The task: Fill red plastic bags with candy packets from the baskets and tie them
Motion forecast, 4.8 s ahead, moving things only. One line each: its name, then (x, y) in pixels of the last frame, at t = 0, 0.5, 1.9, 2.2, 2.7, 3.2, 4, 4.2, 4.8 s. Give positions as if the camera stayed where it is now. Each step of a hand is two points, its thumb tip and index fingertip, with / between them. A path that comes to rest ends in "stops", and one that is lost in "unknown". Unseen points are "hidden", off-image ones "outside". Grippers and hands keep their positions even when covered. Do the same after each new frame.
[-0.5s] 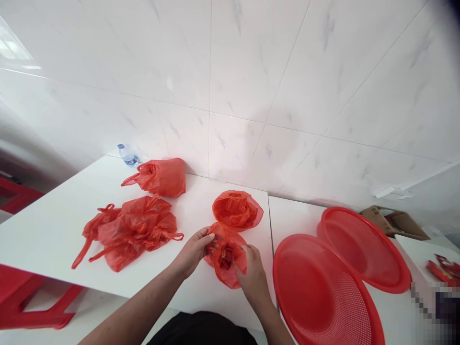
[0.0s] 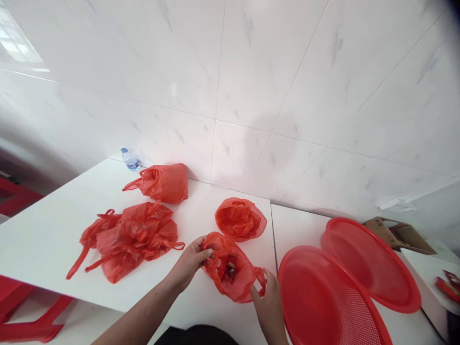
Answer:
red plastic bag: (231, 268) (227, 260) (244, 261) (243, 263) (242, 273) (244, 271) (245, 266) (242, 261) (226, 267)
left hand: (216, 251)/(217, 243) (210, 233)/(213, 230) (218, 241)/(225, 244) (226, 242)/(236, 243) (239, 255)/(242, 249) (236, 241)/(235, 245) (229, 255)/(230, 255) (210, 255)/(211, 257) (218, 272)/(226, 258)
right hand: (256, 282)/(264, 268) (266, 264)/(265, 272) (274, 244)/(271, 244) (271, 241)/(265, 249) (244, 243)/(241, 255) (256, 241)/(243, 241) (249, 246)/(242, 241) (264, 247)/(260, 242) (235, 267)/(233, 259)

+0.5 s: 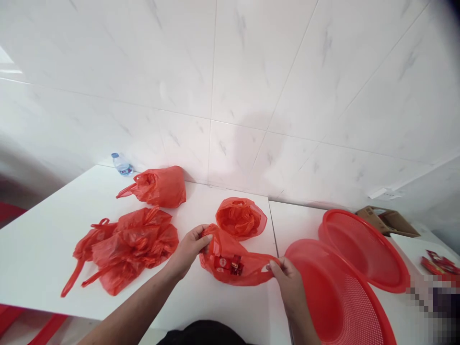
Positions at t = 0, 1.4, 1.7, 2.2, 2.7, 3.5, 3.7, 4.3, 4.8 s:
red plastic bag: (234, 262) (252, 262) (250, 265) (250, 274) (252, 272) (251, 266) (247, 262) (230, 268) (135, 236)
left hand: (214, 236)/(217, 233) (223, 244)/(230, 246) (231, 244)/(241, 244) (244, 255)/(247, 249) (239, 242)/(239, 245) (233, 256)/(234, 257) (213, 258)/(215, 260) (222, 274)/(229, 259) (130, 246)/(132, 229)
right hand: (271, 262)/(270, 271) (278, 242)/(274, 242) (275, 239)/(269, 248) (248, 243)/(246, 255) (260, 240)/(246, 242) (252, 245)/(245, 241) (266, 245)/(262, 240) (239, 267)/(236, 259) (257, 262)/(254, 259)

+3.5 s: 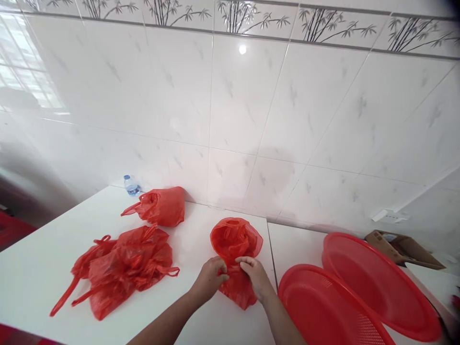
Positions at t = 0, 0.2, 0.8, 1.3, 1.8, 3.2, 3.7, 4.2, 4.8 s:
red plastic bag: (239, 286) (237, 282) (221, 291) (133, 249) (132, 251) (128, 251) stops
red plastic bag stuffed with spare bags: (236, 239) (236, 239) (236, 239) (236, 239) (235, 238) (235, 239) (236, 232) (239, 227) (239, 227)
red plastic bag: hidden hidden hidden hidden hidden (245, 289) (251, 281) (258, 272) (236, 256)
left hand: (223, 275)/(224, 276) (204, 278)/(206, 280) (213, 299)/(222, 282) (126, 258)/(131, 242) (141, 265)/(137, 250) (223, 235)/(222, 238) (243, 236)/(249, 231) (242, 261)/(241, 250) (210, 231)/(211, 233)
right hand: (243, 264)/(236, 260) (259, 266)/(255, 261) (230, 290)/(229, 283) (250, 286)/(248, 284) (238, 251)/(241, 241) (263, 287)/(258, 275) unknown

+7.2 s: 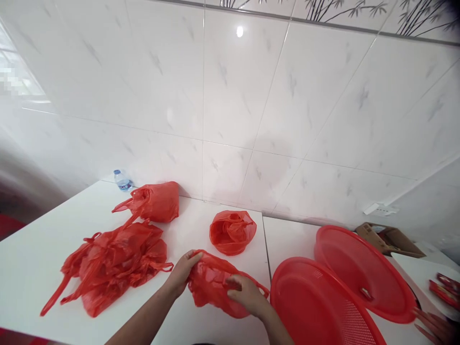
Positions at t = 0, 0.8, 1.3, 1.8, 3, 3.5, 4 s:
red plastic mesh basket: (323, 307) (323, 307) (323, 307) (313, 281) (299, 239) stops
red plastic bag stuffed with spare bags: (232, 232) (232, 218) stops
red plastic bag: (221, 284) (218, 300) (222, 295) (216, 274) (228, 283) (230, 290) (226, 303)
left hand: (205, 253)/(203, 258) (200, 280)/(197, 283) (207, 260)/(205, 262) (197, 254)/(196, 256) (211, 271)/(208, 259) (220, 284)/(228, 283) (215, 294)/(219, 293)
right hand: (231, 293)/(228, 283) (240, 233)/(238, 232) unknown

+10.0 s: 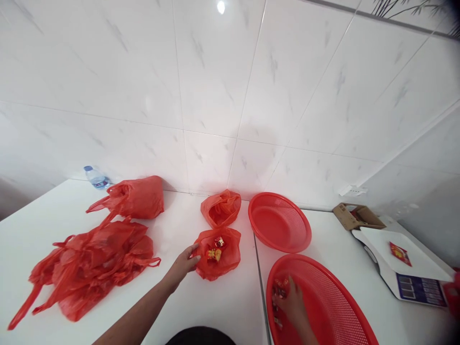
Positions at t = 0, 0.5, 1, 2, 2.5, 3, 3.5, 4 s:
small red candy packets: hidden hidden hidden (280, 282) (256, 268) (236, 256) (217, 245) hidden

